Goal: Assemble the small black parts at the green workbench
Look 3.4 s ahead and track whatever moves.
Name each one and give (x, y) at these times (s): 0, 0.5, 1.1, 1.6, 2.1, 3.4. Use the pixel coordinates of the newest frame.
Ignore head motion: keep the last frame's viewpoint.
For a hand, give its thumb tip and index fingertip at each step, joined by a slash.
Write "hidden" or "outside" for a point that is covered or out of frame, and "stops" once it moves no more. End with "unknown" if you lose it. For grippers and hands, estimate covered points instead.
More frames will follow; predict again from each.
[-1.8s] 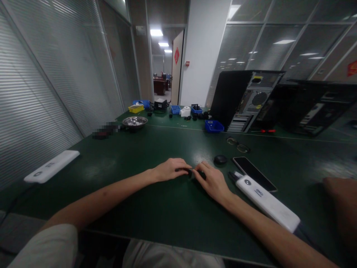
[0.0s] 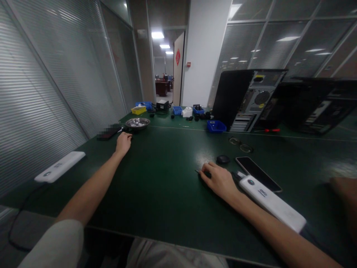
left hand: (131, 137)/(132, 136) (132, 138)/(134, 137) (131, 138)/(133, 138) (138, 139)/(137, 140) (192, 175)/(192, 174) (190, 172)/(194, 172)

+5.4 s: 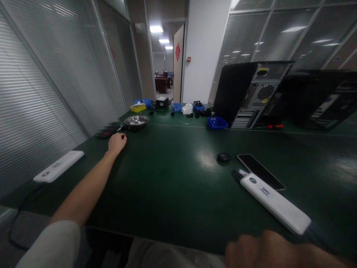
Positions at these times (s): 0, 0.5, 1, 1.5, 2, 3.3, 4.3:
small black-handled screwdriver: hidden hidden hidden (207, 165) (203, 166) (198, 174) (205, 170)
left hand: (126, 137)/(125, 136) (124, 136)/(126, 135) (124, 138)/(126, 136) (124, 137)/(126, 137) (133, 138)/(134, 138) (188, 174)/(192, 172) (188, 173)/(197, 173)

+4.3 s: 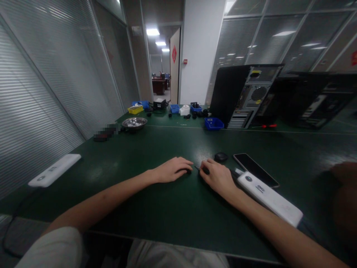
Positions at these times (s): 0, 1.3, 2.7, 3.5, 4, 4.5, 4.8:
small black part: (189, 170) (128, 138) hidden hidden hidden hidden hidden
left hand: (186, 173)/(194, 173) (129, 139)/(130, 138) (128, 139)/(128, 137) (135, 140)/(135, 137) (189, 168)/(190, 166) (188, 165)/(191, 165) (188, 174)/(192, 168)
right hand: (202, 170)/(203, 171) (201, 170)/(202, 171) (201, 170)/(202, 171) (201, 170)/(202, 171) (199, 169)/(202, 171) (195, 173)/(198, 174) (195, 173)/(198, 175)

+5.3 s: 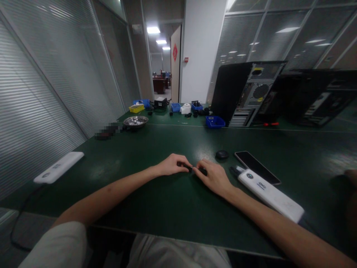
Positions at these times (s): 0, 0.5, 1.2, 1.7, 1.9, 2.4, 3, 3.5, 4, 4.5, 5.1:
small black part: (190, 169) (190, 169) (191, 170) (191, 169) (191, 169) (191, 168) (188, 168) (192, 168) (175, 153) (123, 137) (124, 137)
left hand: (190, 172)/(193, 169) (189, 173)/(193, 169) (190, 173)/(193, 168) (190, 172)/(194, 168) (190, 172)/(195, 167) (190, 171)/(196, 166) (188, 170)/(199, 165) (192, 172)/(197, 169) (174, 154)/(179, 150) (126, 137)/(126, 135) (125, 136)/(127, 135)

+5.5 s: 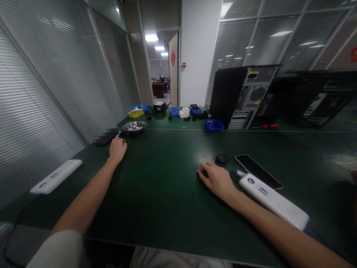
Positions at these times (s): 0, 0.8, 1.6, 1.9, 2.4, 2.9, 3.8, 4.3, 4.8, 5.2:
small black part: hidden hidden (191, 173) (190, 172) (191, 173) (191, 173) (191, 171) (154, 146) (123, 142) (126, 143)
left hand: (125, 143)/(126, 143) (125, 143)/(124, 143) (191, 176)/(191, 174) (189, 173)/(192, 169) (190, 173)/(193, 172) (190, 174)/(194, 172) (190, 175)/(194, 171) (153, 148)/(156, 146) (126, 142)/(126, 140) (125, 142)/(127, 141)

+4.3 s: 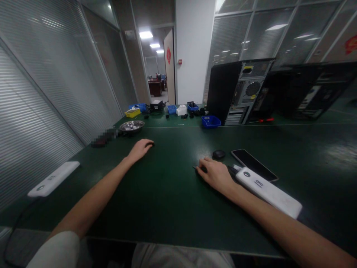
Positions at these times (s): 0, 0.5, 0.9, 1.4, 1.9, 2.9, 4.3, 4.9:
small black part: (152, 144) (121, 142) (123, 143) hidden hidden hidden hidden hidden
left hand: (150, 147)/(153, 144) (123, 142)/(123, 141) (123, 142)/(124, 141) (123, 143)/(124, 142) (123, 143)/(122, 143) (188, 171)/(186, 169) (187, 170)/(194, 166) (186, 171)/(190, 169)
right hand: (198, 168)/(202, 170) (198, 168)/(201, 170) (198, 168)/(201, 170) (198, 168)/(201, 170) (198, 168)/(201, 170) (197, 167)/(200, 168) (194, 168)/(194, 169) (197, 167)/(198, 168)

